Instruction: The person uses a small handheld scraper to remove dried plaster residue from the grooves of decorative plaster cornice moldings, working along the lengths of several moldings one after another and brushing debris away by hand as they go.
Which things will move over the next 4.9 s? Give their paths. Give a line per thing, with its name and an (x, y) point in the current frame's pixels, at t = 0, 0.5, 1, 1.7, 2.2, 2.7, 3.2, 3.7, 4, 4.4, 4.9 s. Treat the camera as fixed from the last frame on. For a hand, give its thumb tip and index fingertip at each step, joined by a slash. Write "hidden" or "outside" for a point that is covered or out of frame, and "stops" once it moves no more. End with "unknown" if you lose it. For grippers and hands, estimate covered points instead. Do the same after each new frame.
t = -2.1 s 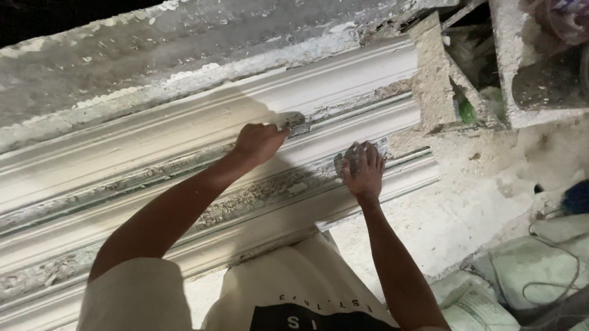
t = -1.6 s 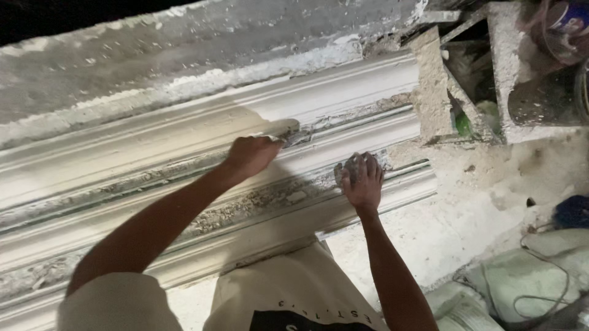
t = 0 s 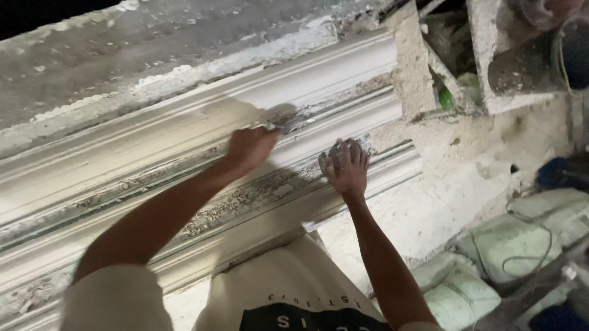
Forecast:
small metal scraper: (283, 128) (308, 117) (334, 103) (322, 121) (346, 110) (387, 94) (340, 102) (325, 117) (337, 137) (201, 252) outside
left hand: (276, 137)/(280, 133) (297, 125)/(297, 124) (319, 115)/(319, 116) (296, 136)/(300, 131) (323, 124)/(326, 118) (372, 103)/(369, 106) (333, 116)/(329, 119) (317, 127)/(318, 118) (328, 161)/(322, 147) (217, 268)/(200, 261) outside
right hand: (329, 160)/(342, 140) (328, 162)/(344, 141) (329, 163)/(342, 138) (328, 162)/(340, 140) (324, 164)/(339, 140) (323, 165)/(339, 142) (318, 164)/(334, 143) (318, 162)/(332, 141) (326, 154)/(338, 134) (276, 170)/(272, 155) (142, 305)/(137, 302)

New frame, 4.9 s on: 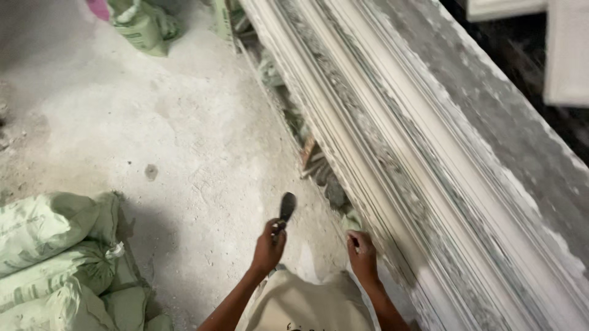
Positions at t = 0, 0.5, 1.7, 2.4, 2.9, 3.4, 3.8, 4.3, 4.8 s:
small metal scraper: (284, 213) (264, 170) (277, 54) (314, 64) (301, 50) (295, 41) (289, 31) (292, 36) (284, 25)
left hand: (284, 233)/(279, 220) (268, 179)/(264, 176) (269, 55)/(272, 56) (304, 61)/(306, 58) (295, 54)/(296, 52) (292, 46)/(293, 44) (287, 39)/(289, 33) (288, 37)/(290, 33) (279, 26)/(279, 12)
right hand: (349, 237)/(349, 231) (309, 166)/(307, 164) (276, 68)/(283, 57) (310, 63)/(315, 59) (298, 45)/(303, 44) (294, 40)/(298, 39) (288, 31)/(292, 28) (289, 31)/(295, 30) (280, 30)/(289, 32)

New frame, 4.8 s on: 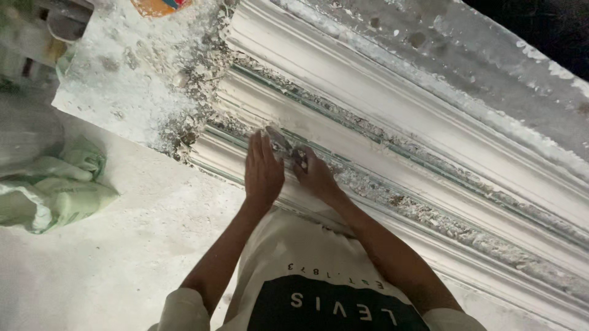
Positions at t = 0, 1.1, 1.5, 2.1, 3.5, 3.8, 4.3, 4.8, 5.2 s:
small metal scraper: (287, 147) (290, 133) (328, 155) (328, 154) (326, 169) (397, 206) (445, 225) (365, 172) (423, 198)
left hand: (288, 159)/(272, 140) (282, 136)/(291, 136) (315, 152)/(319, 154) (317, 154)/(323, 156) (309, 169)/(320, 164) (378, 197)/(382, 194) (424, 221)/(421, 217) (361, 174)/(358, 168) (416, 199)/(410, 191)
right hand: (292, 163)/(298, 148) (416, 222)/(434, 216) (411, 224)/(431, 219) (410, 226)/(426, 220) (410, 224)/(428, 220) (412, 225)/(430, 219) (412, 225)/(428, 220) (400, 218)/(422, 215) (446, 243)/(469, 239)

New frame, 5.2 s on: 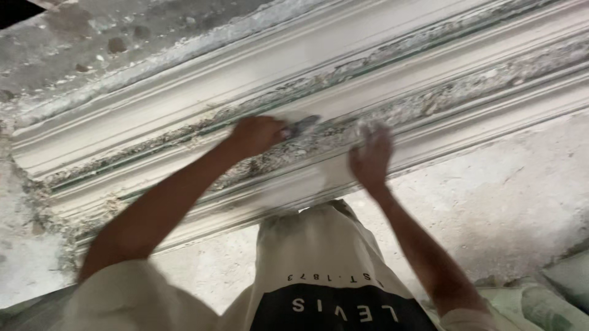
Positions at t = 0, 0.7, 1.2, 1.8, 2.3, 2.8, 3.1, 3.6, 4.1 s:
small metal scraper: (294, 129) (317, 120) (383, 95) (409, 87) (386, 96) (374, 101) (360, 106) (429, 76) (486, 57)
left hand: (285, 137)/(282, 133) (306, 127)/(311, 121) (368, 103)/(370, 101) (389, 98)/(388, 97) (374, 101)/(371, 100) (358, 104)/(359, 104) (348, 110)/(352, 103) (415, 88)/(420, 79) (458, 72)/(464, 67)
right hand: (355, 144)/(367, 122) (401, 118)/(414, 99) (403, 121)/(415, 100) (402, 121)/(415, 100) (405, 120)/(418, 101) (409, 120)/(420, 104) (405, 123)/(413, 109) (530, 79)/(541, 60) (529, 75)/(538, 55)

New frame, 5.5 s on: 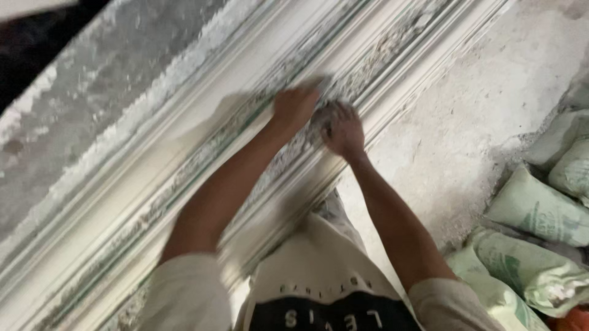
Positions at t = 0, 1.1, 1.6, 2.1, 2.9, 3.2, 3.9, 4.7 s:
small metal scraper: (318, 86) (348, 58) (359, 53) (349, 63) (359, 55) (347, 90) (334, 131) (264, 316)
left hand: (317, 99)/(312, 102) (329, 81)/(334, 71) (349, 69)/(344, 76) (332, 84)/(338, 70) (347, 79)/(354, 61) (347, 106)/(342, 89) (342, 151)/(329, 139) (288, 311)/(285, 312)
right hand: (324, 126)/(326, 105) (381, 59)/(384, 31) (377, 63)/(382, 36) (379, 67)/(381, 43) (385, 59)/(389, 45) (391, 52)/(391, 42) (397, 36)/(394, 32) (276, 305)/(265, 300)

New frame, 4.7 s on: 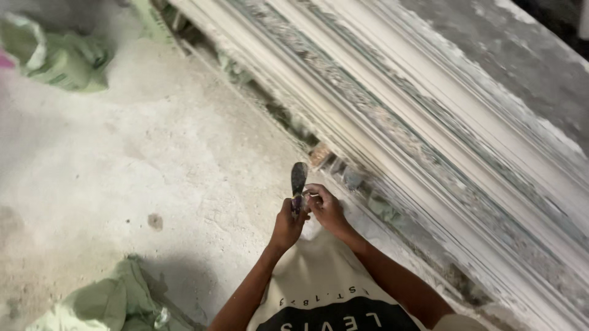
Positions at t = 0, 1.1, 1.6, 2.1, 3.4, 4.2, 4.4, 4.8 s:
small metal scraper: (298, 187) (139, 56) outside outside (202, 13) (195, 0) (229, 26) (209, 1)
left hand: (305, 208)/(299, 206) (156, 61)/(152, 68) outside outside (190, 15)/outside (195, 1)/outside (216, 18)/(218, 17) (192, 7)/outside
right hand: (307, 197)/(306, 187) (193, 49)/(194, 52) (174, 6)/(180, 11) (190, 12)/(197, 15) (196, 22)/(210, 12) outside (219, 19)/(227, 18) (205, 1)/(214, 8)

